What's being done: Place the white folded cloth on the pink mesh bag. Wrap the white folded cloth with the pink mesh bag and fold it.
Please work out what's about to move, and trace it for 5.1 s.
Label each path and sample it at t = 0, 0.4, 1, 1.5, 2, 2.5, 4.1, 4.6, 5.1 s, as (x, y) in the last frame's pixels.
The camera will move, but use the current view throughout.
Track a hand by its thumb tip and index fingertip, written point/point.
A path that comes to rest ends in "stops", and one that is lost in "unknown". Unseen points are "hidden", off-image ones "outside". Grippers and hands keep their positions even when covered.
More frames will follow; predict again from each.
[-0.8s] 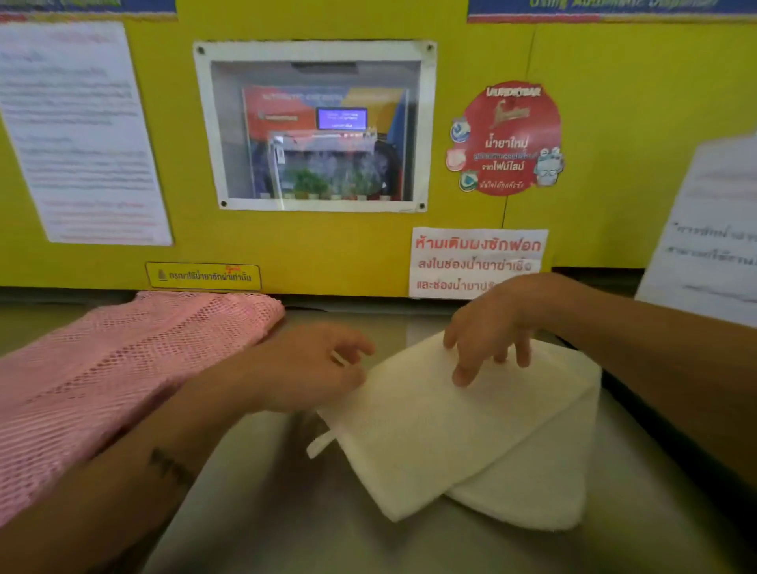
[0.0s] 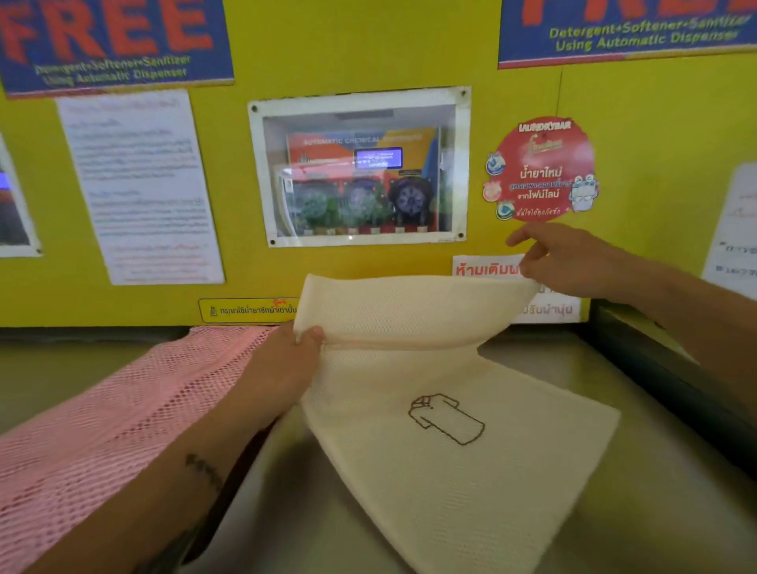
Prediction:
white cloth bag with shirt print: (447, 414) (420, 416) (438, 447) (253, 413) (126, 496) (122, 498) (125, 351) (240, 383) (307, 401)
pink mesh bag: (106, 432) (106, 432) (106, 432) (106, 432) (106, 432) (106, 432) outside (151, 382) (160, 398)
left hand: (319, 322)/(313, 329) (299, 341)/(268, 306) (319, 398)/(341, 340) (102, 294)/(153, 262) (99, 406)/(111, 385) (59, 415)/(80, 405) outside (161, 327)/(159, 303) (135, 425)/(166, 369)
right hand: (524, 270)/(506, 247) (458, 293)/(456, 276) (451, 387)/(427, 361) (316, 319)/(305, 311) (197, 443)/(211, 415) outside (186, 369)/(162, 368) (246, 307)/(240, 284) (248, 343)/(248, 349)

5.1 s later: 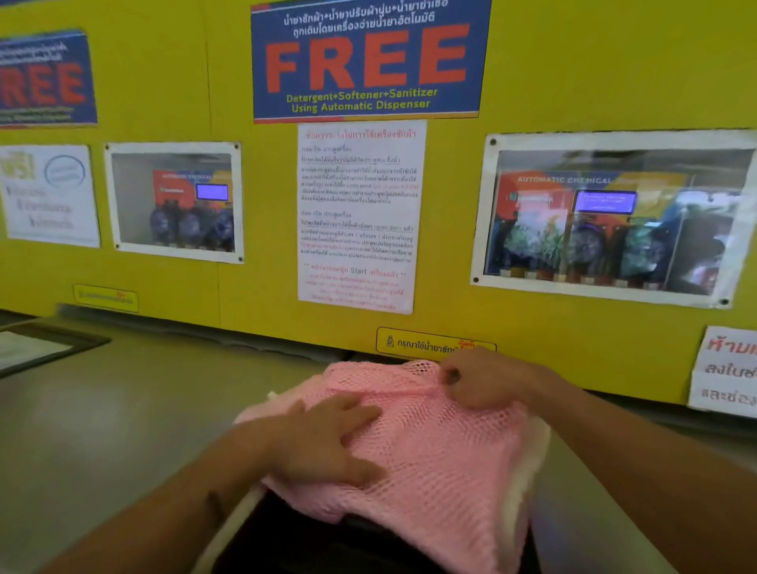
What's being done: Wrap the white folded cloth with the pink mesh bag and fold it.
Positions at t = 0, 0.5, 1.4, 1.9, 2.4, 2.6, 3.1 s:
white cloth bag with shirt print: (524, 473) (487, 500) (441, 500) outside hidden hidden hidden
pink mesh bag: (414, 450) (394, 468) (396, 464) (371, 513) hidden hidden hidden
left hand: (374, 471)/(378, 404) (371, 439)/(361, 412) (362, 456)/(312, 413) (272, 546)/(304, 421) unknown
right hand: (456, 390)/(448, 394) (403, 404)/(384, 390) (452, 448)/(420, 385) (437, 502)/(382, 406) unknown

